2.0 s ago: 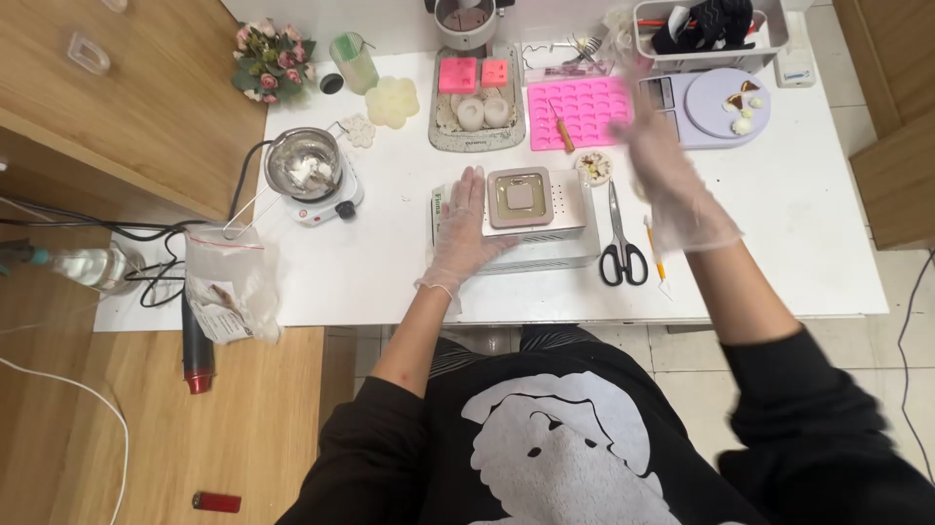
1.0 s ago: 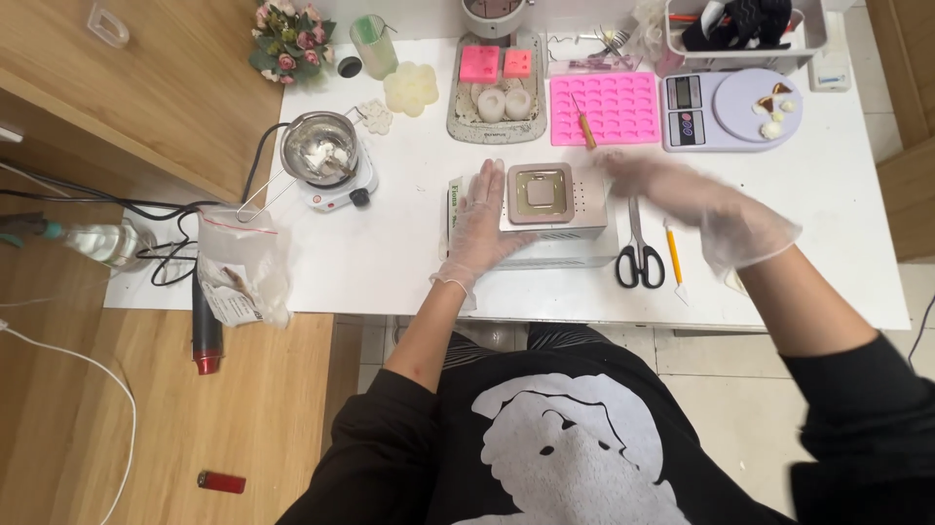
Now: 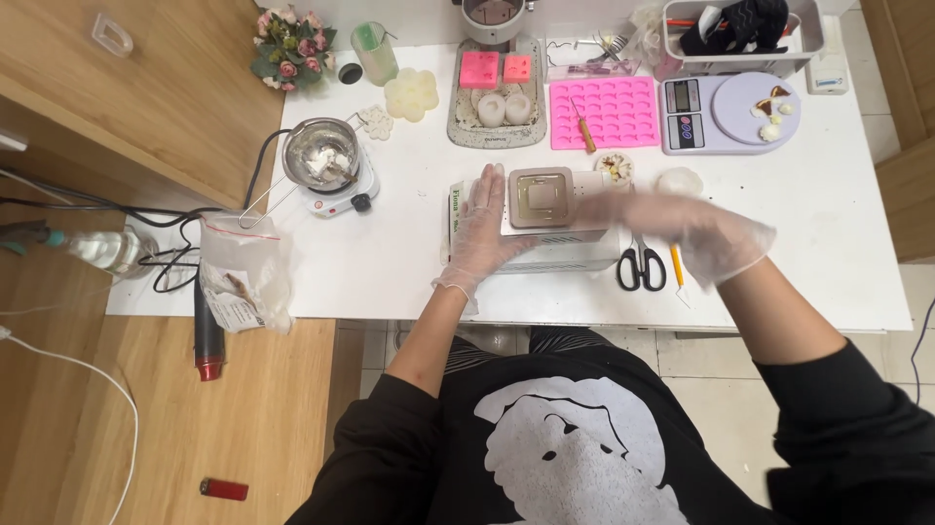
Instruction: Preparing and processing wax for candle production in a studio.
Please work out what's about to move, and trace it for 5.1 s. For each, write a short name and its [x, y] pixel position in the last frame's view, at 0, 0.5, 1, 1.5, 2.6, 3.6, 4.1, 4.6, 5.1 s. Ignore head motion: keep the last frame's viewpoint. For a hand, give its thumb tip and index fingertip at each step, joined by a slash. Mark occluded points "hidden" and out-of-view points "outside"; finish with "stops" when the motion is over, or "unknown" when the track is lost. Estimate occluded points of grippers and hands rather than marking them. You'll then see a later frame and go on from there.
yellow-handled sculpting tool: [676, 262] [676, 262] [683, 246] [610, 238] [549, 236] [613, 204] [491, 137] [366, 139] [395, 144]
left hand: [537, 245]/[497, 167] [534, 245]/[497, 164] [529, 245]/[498, 166] [534, 241]/[499, 161] [528, 238]/[501, 162] [534, 241]/[501, 161] [386, 257]/[393, 272] [366, 262]/[373, 278] [367, 262]/[371, 270]
right hand: [604, 169]/[603, 166] [727, 188]/[726, 178] [683, 276]/[700, 277] [587, 231]/[582, 220] [533, 227]/[541, 229] [612, 193]/[609, 198] [509, 130]/[500, 129] [388, 132]/[384, 136] [412, 139]/[407, 138]

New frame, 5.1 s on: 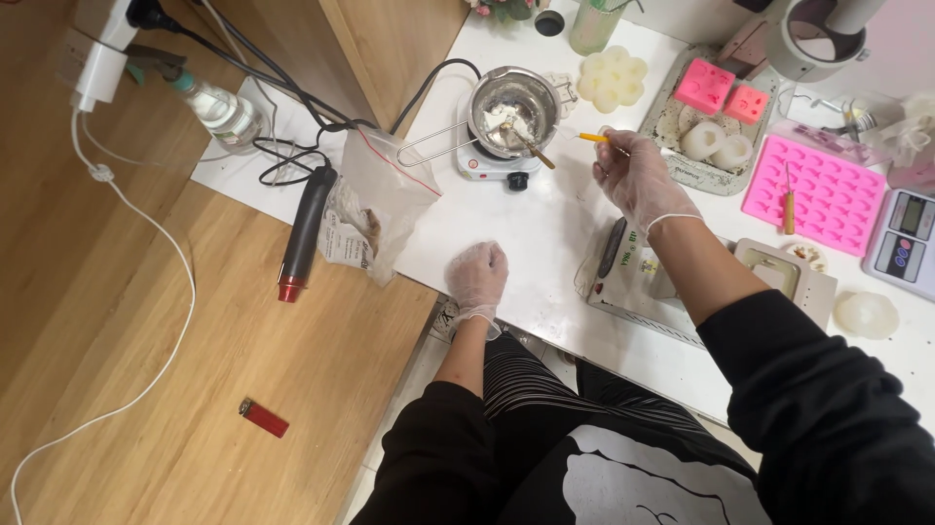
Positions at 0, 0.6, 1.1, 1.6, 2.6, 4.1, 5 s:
yellow-handled sculpting tool: [617, 143] outside outside [931, 408] outside stops
left hand: [496, 247]/[495, 257] [493, 238]/[489, 252] [478, 246]/[490, 267] [486, 310]/[499, 321] [734, 331]/[707, 227] [715, 285]/[713, 242] [722, 288]/[712, 242]
right hand: [613, 136]/[607, 132] [913, 156]/[909, 159] [866, 379]/[862, 386] [825, 363]/[835, 372] outside [846, 386]/[794, 364] outside/[919, 292]

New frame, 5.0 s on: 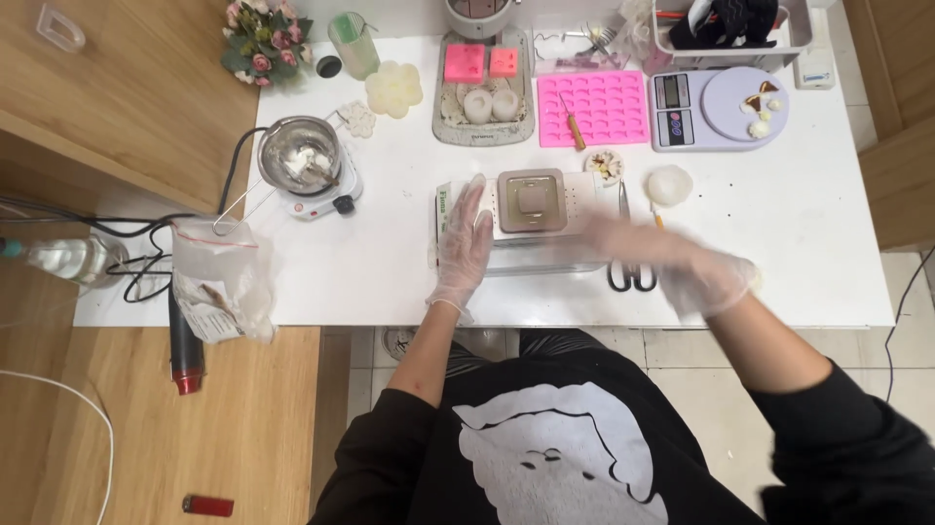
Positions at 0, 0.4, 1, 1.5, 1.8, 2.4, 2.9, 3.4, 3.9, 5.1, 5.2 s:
right hand: [596, 173]/[593, 153] [563, 229]/[551, 221] [576, 193]/[572, 162] [599, 178]/[600, 168] [604, 191]/[596, 180] [619, 138]/[634, 93] [593, 256]/[566, 254] [642, 141]/[635, 108] [578, 234]/[552, 222] [649, 141]/[656, 109] [607, 240]/[596, 235]

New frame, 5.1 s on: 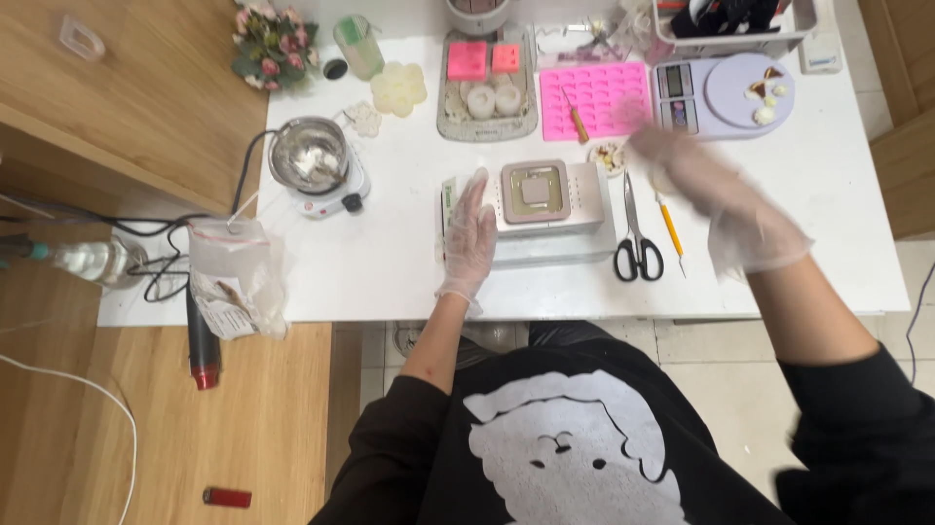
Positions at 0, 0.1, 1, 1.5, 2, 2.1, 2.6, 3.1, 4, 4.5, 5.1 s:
right hand: [642, 126]/[650, 95] [605, 227]/[596, 224] [574, 268]/[553, 261] [587, 145]/[593, 104] [584, 301]/[555, 311] [580, 173]/[579, 167] [593, 269]/[572, 270] [634, 138]/[637, 101] [621, 126]/[613, 78] [597, 269]/[569, 264] [558, 254]/[523, 243]

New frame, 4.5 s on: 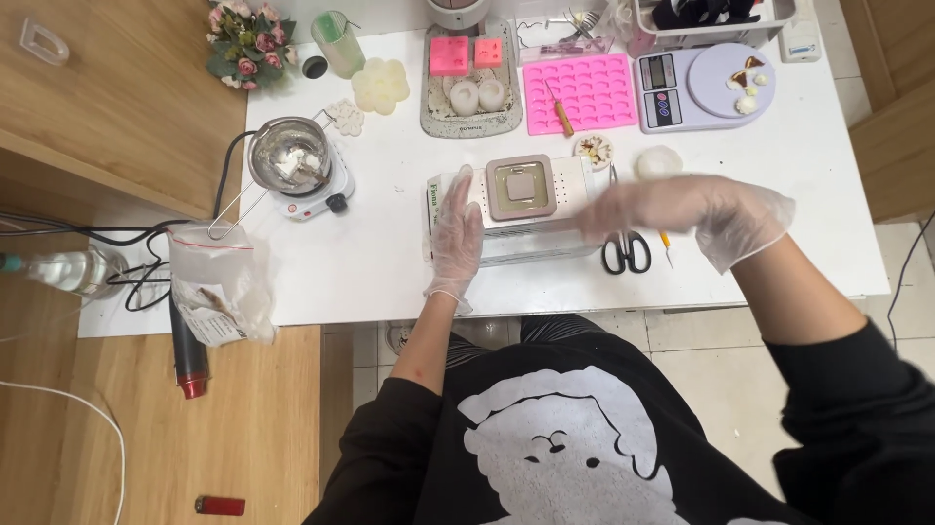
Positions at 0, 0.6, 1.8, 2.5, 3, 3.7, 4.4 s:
yellow-handled sculpting tool: [663, 235] hidden [654, 221] [517, 159] [512, 136] [479, 128] [479, 136]
right hand: [584, 264]/[556, 260] [546, 249]/[511, 239] [661, 239]/[671, 240] [544, 171]/[545, 162] [548, 142]/[551, 140] [514, 143]/[526, 143] [514, 150]/[529, 146]

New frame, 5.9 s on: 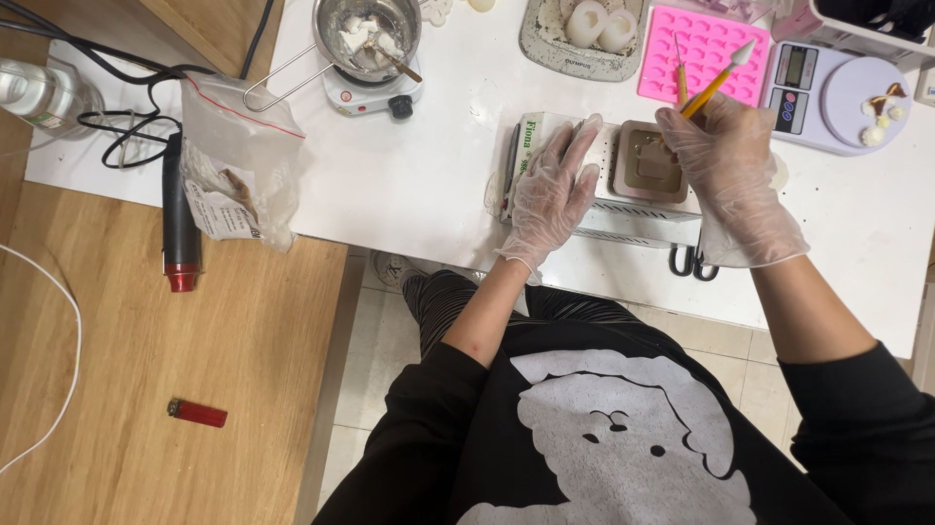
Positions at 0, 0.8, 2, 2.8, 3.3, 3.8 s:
yellow-handled sculpting tool: [704, 95] [713, 98] [494, 19] outside [727, 246] [725, 230]
left hand: [599, 170]/[592, 124] [601, 170]/[594, 122] [418, 97]/[427, 89] [421, 171]/[434, 154] [416, 234]/[421, 222] [307, 77]/[256, 7]
right hand: [665, 119]/[670, 110] [671, 119]/[678, 116] [476, 9]/[470, 14] outside [720, 267]/[721, 250] [726, 261]/[743, 237]

